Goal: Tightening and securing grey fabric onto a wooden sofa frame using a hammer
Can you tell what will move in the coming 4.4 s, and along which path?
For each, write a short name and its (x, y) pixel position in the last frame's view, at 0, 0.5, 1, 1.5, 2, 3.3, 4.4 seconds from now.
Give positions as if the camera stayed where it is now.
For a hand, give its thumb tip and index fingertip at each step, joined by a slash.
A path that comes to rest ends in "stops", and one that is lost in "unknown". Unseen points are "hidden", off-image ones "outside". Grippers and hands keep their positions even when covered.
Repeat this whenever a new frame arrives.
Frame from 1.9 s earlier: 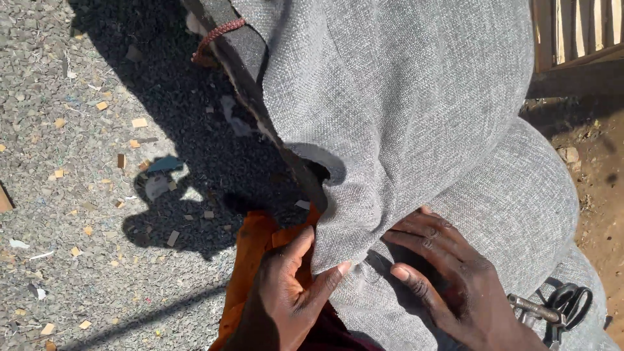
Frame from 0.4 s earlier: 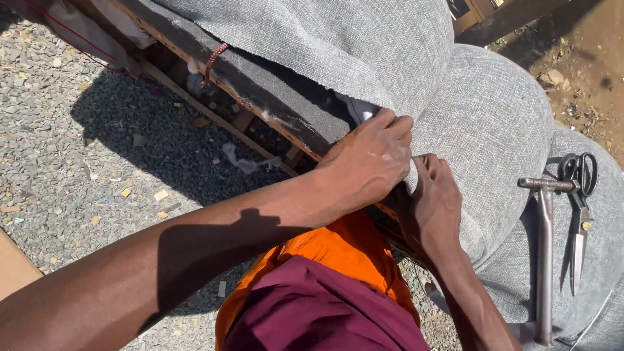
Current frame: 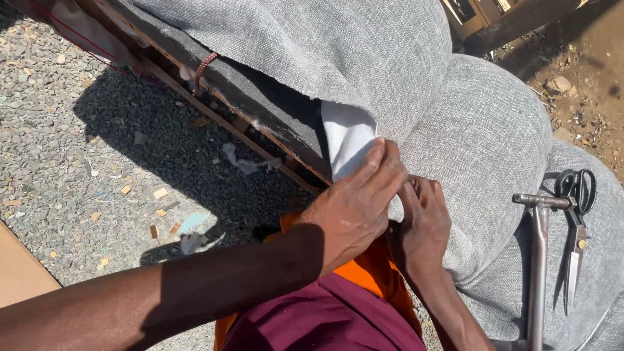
grey upholstery fabric: (390, 83) (388, 84) (381, 72) (385, 108) (389, 125) (376, 119) (371, 128)
left hand: (388, 200)/(401, 169) (382, 188)/(371, 180) (377, 172)/(362, 178) (379, 186)/(369, 197) (360, 187)/(354, 208) (361, 226)/(367, 213) (343, 242)/(358, 236)
right hand: (421, 205)/(401, 180) (411, 191)/(396, 189) (407, 182)/(408, 202) (425, 180)/(425, 201) (433, 195)/(429, 205) (376, 236)/(372, 226) (503, 35)/(503, 31)

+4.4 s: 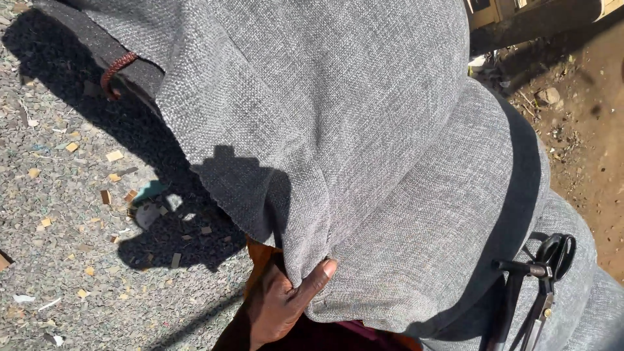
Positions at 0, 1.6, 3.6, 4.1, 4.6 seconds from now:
metal T-shaped hammer: (508, 304) hidden (514, 274) hidden hidden
grey upholstery fabric: (351, 146) (361, 135) (368, 168) (371, 138) (384, 142)
left hand: (298, 276)/(315, 275) (316, 264)/(306, 265) (293, 247)/(309, 278) (340, 246)/(302, 227) (344, 251)/(307, 262)
right hand: (524, 58)/(526, 51) (368, 290)/(324, 266) (537, 279)/(533, 272) unknown

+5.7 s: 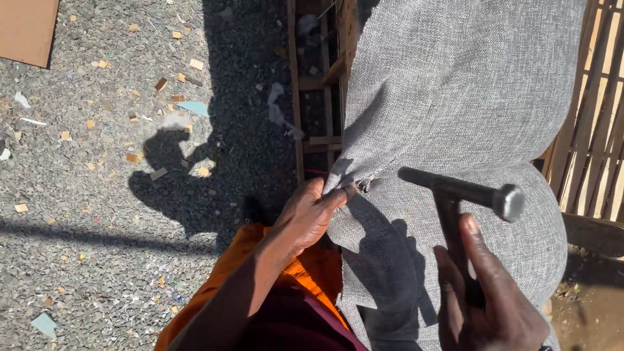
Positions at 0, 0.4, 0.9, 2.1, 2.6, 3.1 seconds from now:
metal T-shaped hammer: (456, 239) (477, 230) hidden (472, 321) stops
grey upholstery fabric: (453, 122) (477, 109) (439, 121) (502, 74) (494, 60) (480, 62)
left hand: (355, 186)/(326, 179) (355, 178)/(321, 170) (359, 188)/(330, 183) (400, 96)/(430, 130) (385, 133)/(397, 147) (374, 106)/(391, 122)
right hand: (431, 266)/(442, 250) (452, 248)/(482, 210) unknown

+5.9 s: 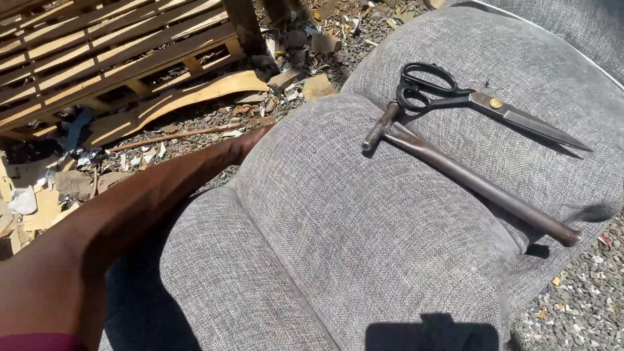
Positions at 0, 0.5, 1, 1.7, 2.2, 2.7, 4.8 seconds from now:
grey upholstery fabric: hidden hidden (282, 301) outside (313, 293) (312, 306) outside
left hand: (304, 80)/(308, 95) (310, 101)/(315, 98) (323, 167)/(335, 124) outside outside outside outside

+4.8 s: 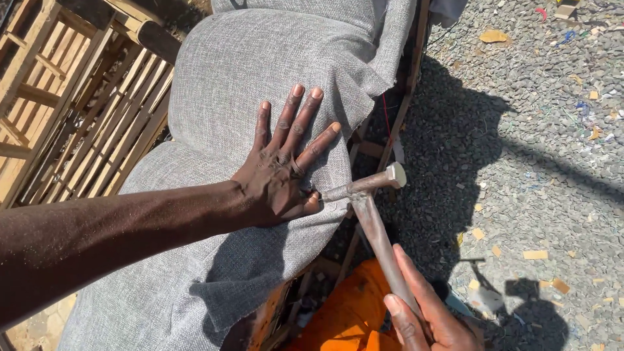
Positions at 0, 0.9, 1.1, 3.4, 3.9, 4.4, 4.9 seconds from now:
metal T-shaped hammer: hidden (358, 236) (390, 241) hidden hidden (265, 70) (264, 72)
grey upholstery fabric: (215, 171) (214, 179) (216, 180) (184, 296) stops
left hand: (325, 195)/(339, 124) (322, 198)/(335, 128) (325, 198)/(336, 128) (123, 226)/(119, 215) (137, 217)/(120, 205) (131, 209)/(125, 206) (156, 349)/(121, 331)

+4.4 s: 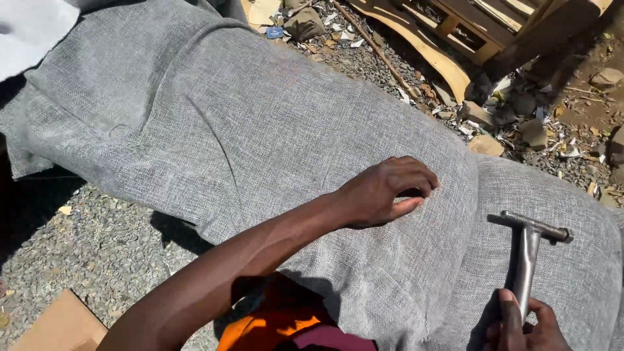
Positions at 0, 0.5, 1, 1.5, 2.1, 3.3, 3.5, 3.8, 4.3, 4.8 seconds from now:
metal T-shaped hammer: (525, 273) (528, 292) stops
grey upholstery fabric: (302, 151) (302, 151) (303, 143) (293, 119) (289, 132) (297, 148) (303, 154) (303, 161) (305, 164) (296, 144)
left hand: (424, 205)/(428, 199) (319, 282)/(331, 242) (225, 237)/(235, 227) (224, 214)/(221, 210) (211, 259)/(220, 235) (248, 261)/(265, 252) (248, 265)/(266, 263) (262, 253)/(280, 251) (306, 253)/(290, 242) (297, 227)/(291, 237)
right hand: (506, 290)/(514, 302) outside/(476, 344) (282, 285)/(291, 256) (329, 271)/(330, 253) (267, 297)/(259, 278) (331, 319)/(335, 297) (404, 300)/(428, 279) (415, 297)/(456, 262) (399, 288)/(432, 229) (324, 254)/(321, 188)

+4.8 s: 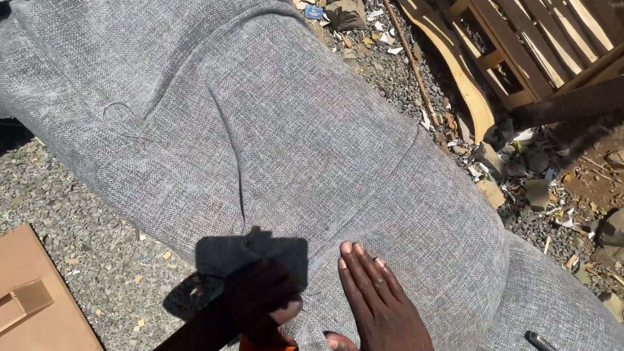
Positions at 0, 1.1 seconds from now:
grey upholstery fabric: (312, 166) (119, 333)
left hand: (298, 291)/(288, 302) outside
right hand: (323, 340)/(339, 261) (298, 335)/(276, 292)

